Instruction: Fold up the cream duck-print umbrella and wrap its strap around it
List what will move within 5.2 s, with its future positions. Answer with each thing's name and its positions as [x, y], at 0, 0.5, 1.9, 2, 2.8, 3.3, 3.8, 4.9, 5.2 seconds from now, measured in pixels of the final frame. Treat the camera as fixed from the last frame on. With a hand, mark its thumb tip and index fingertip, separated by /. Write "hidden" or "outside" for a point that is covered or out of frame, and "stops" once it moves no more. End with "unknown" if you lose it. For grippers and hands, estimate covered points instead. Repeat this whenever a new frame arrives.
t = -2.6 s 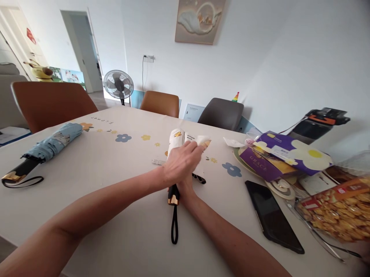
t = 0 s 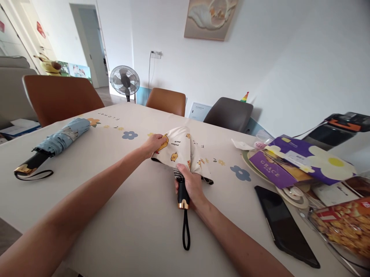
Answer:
left hand: [169, 138]/[167, 142] [170, 135]/[164, 142] [169, 137]/[167, 139] [167, 135]/[167, 134] [185, 142]/[180, 144] [188, 142]/[192, 152] [185, 142]/[185, 152] [212, 180]/[217, 183] [225, 160]/[221, 167]
right hand: [177, 164]/[179, 180] [177, 164]/[178, 179] [182, 162]/[179, 177] [181, 162]/[178, 176] [172, 168]/[174, 180] [178, 166]/[176, 183] [178, 163]/[172, 173] unknown

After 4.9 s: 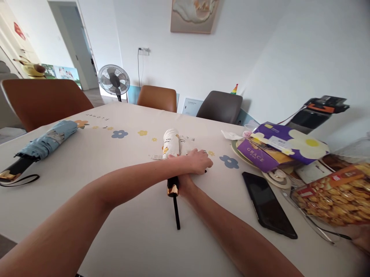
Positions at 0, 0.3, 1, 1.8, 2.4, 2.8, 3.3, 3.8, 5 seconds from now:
cream duck-print folding umbrella: [172, 154] [171, 153] [169, 155] [161, 155] [160, 154] [159, 153] [159, 152] [160, 154] [162, 157]
left hand: [201, 170]/[205, 172] [211, 150]/[208, 157] [149, 144]/[156, 139] [143, 156]/[146, 149] [141, 143]/[142, 144] [137, 136]/[137, 142] [140, 142]/[138, 144] [135, 154]/[139, 151] [154, 123]/[167, 133]

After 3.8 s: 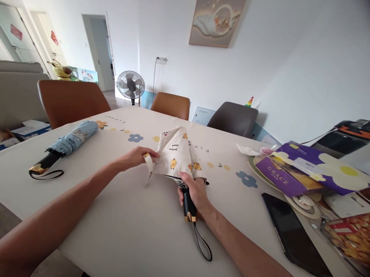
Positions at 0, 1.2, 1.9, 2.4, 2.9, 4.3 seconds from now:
cream duck-print folding umbrella: [179, 164] [180, 168] [181, 166] [186, 167] stops
left hand: [152, 161]/[156, 158] [175, 133]/[185, 143] [176, 134]/[185, 142] [212, 163]/[214, 158] [211, 177]/[214, 182] [162, 163]/[167, 165]
right hand: [180, 172]/[182, 187] [178, 174]/[177, 186] [176, 175]/[177, 181] [187, 166]/[183, 177] [188, 167]/[184, 175] [190, 164]/[182, 179]

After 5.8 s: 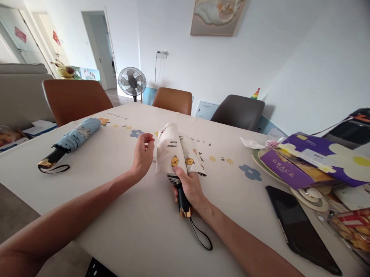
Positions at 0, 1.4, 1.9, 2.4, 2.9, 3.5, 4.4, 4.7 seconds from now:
left hand: [154, 143]/[154, 139] [181, 144]/[185, 152] [169, 130]/[178, 139] [169, 131]/[163, 120] [197, 160]/[203, 162] [200, 142]/[204, 146] [166, 154]/[170, 159] [161, 146]/[167, 151]
right hand: [174, 167]/[175, 181] [175, 165]/[173, 173] [172, 169]/[174, 176] [174, 166]/[176, 174] [182, 161]/[179, 169] [180, 161]/[178, 168] [185, 157]/[179, 169] [174, 168]/[178, 178]

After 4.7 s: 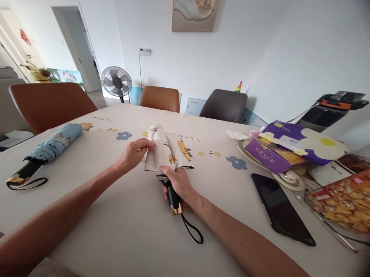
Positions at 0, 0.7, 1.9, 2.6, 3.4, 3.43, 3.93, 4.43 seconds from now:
left hand: [146, 147]/[153, 151] [148, 142]/[148, 148] [147, 148]/[149, 146] [156, 154]/[152, 153] [157, 164]/[160, 155] [157, 164]/[161, 155] [161, 162]/[163, 159] [154, 160]/[156, 150]

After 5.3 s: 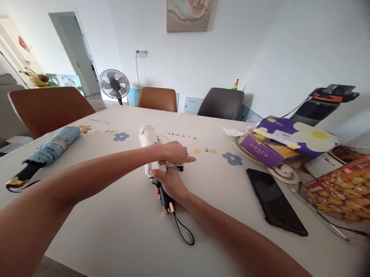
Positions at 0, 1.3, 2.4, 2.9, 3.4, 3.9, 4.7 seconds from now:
cream duck-print folding umbrella: [154, 163] [152, 161] [150, 162] [159, 158] [149, 164] [138, 158] [154, 155]
right hand: [152, 172]/[157, 177] [150, 171]/[163, 150] [148, 172]/[153, 162] [158, 162]/[156, 161] [145, 170]/[145, 171] [164, 164]/[165, 168] [171, 163]/[162, 150]

